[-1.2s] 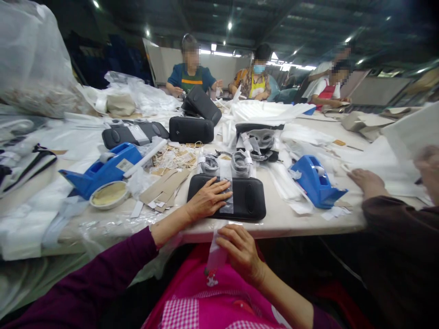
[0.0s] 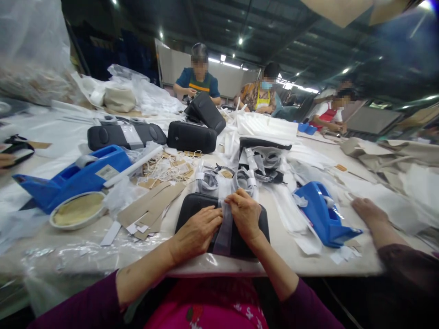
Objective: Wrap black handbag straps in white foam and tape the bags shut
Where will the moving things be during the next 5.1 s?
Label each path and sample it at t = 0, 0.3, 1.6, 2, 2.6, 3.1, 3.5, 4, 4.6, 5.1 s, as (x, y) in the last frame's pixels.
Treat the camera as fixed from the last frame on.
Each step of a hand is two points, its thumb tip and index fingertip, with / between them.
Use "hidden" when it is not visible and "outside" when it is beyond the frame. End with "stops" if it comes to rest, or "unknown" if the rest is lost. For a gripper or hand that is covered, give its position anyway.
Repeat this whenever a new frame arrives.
translucent wrapping strip: (224, 225) (223, 223) (234, 210) (231, 213) (228, 218) (225, 222) (224, 222) (223, 219) stops
piece of clear tape: hidden hidden hidden hidden (364, 245) (224, 189) (219, 191) (220, 186) (222, 181) hidden
left hand: (216, 229)/(229, 224) (216, 228)/(229, 214) (230, 228)/(243, 214) unknown
right hand: (229, 199)/(228, 204) (228, 198)/(226, 203) (365, 209)/(365, 211) (366, 215)/(365, 212) (369, 246)/(368, 248) (229, 195)/(232, 200) (224, 195)/(224, 196) (222, 193)/(224, 188) (224, 193)/(224, 181) (260, 171)/(262, 165)

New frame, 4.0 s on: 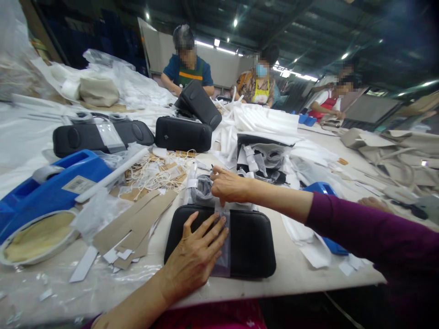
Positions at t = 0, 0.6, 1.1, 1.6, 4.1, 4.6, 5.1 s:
black handbag with wrapped straps: (220, 236) (220, 236) (220, 236) (225, 237) (77, 122) (78, 117) (79, 111)
translucent wrapping strip: (222, 239) (222, 237) (222, 237) (223, 237) (92, 126) stops
left hand: (223, 252)/(233, 233) (221, 250)/(232, 231) (215, 246)/(232, 234) (194, 217)/(194, 210) (28, 96)/(34, 97) unknown
right hand: (220, 202)/(222, 196) (222, 201)/(222, 187) (265, 177)/(265, 169) (260, 211)/(255, 207) (116, 85)/(129, 91) (184, 181)/(178, 170) (299, 136)/(302, 133)

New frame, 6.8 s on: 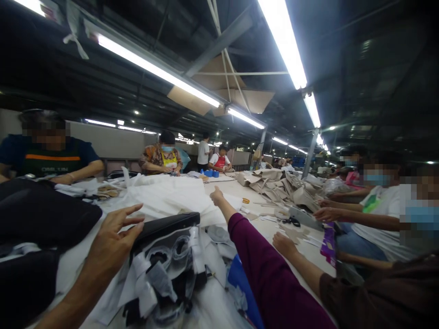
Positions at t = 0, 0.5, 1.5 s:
left hand: (142, 224)/(139, 208) (114, 243)/(114, 225) (107, 322)/(109, 303)

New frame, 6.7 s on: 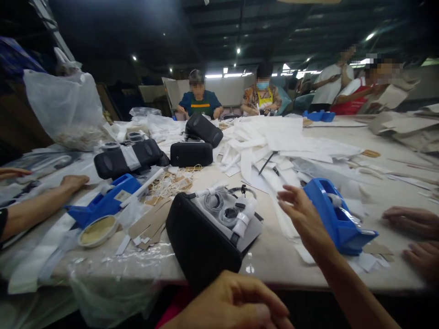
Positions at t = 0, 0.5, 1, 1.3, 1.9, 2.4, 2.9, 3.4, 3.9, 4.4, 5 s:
black handbag with wrapped straps: (209, 236) (208, 230) (213, 213) (214, 212) (212, 211) (211, 211) (210, 214) (215, 218) (199, 214) (188, 217) (195, 215)
left hand: (262, 289)/(270, 291) (172, 222)/(180, 202) (183, 218)/(184, 207) (182, 200)/(182, 193) (196, 207)/(189, 195) (196, 207)/(190, 199) (194, 208)/(188, 198) (195, 207)/(191, 204) (193, 206)/(191, 204) (173, 212)/(186, 222) (188, 217)/(190, 200)
right hand: (275, 202)/(279, 190) (247, 235)/(259, 222) (245, 195)/(247, 191) (252, 194)/(252, 191) (246, 199)/(244, 201) (241, 199)/(244, 200) (244, 190)/(242, 202) (249, 215)/(252, 213) (205, 208)/(210, 199) (205, 214)/(210, 211) (202, 211)/(206, 207)

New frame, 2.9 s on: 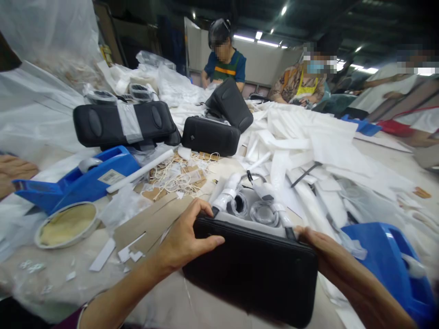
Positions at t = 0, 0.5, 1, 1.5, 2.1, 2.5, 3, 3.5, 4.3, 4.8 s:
black handbag with wrapped straps: (250, 263) (249, 262) (234, 263) (212, 258) (226, 261) (250, 254) (283, 261) (263, 258) (250, 259) (247, 258)
left hand: (219, 237)/(210, 215) (222, 238)/(212, 225) (221, 238)/(212, 226) (186, 240)/(202, 256) (210, 256)/(210, 214) (215, 239)/(202, 208) unknown
right hand: (305, 231)/(288, 240) (294, 261)/(294, 254) (239, 244)/(243, 226) (235, 251)/(241, 244) (232, 246)/(237, 238) (328, 292)/(314, 284) (319, 304)/(312, 297) (342, 269)/(328, 250) (290, 250)/(306, 224) (282, 244)/(296, 222)

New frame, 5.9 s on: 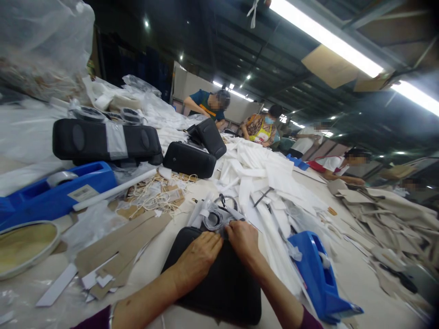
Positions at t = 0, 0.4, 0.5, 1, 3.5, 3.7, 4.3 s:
black handbag with wrapped straps: (216, 270) (214, 269) (214, 269) (214, 268) hidden (218, 247) (216, 254)
brown hang tag with string: hidden hidden hidden hidden (199, 166) (230, 165) (254, 210)
right hand: (229, 222)/(232, 230) (224, 205)/(220, 200) (222, 204)/(217, 200) (195, 187)/(204, 187) (210, 152)/(208, 158) (240, 151)/(236, 157) (238, 204)/(235, 203)

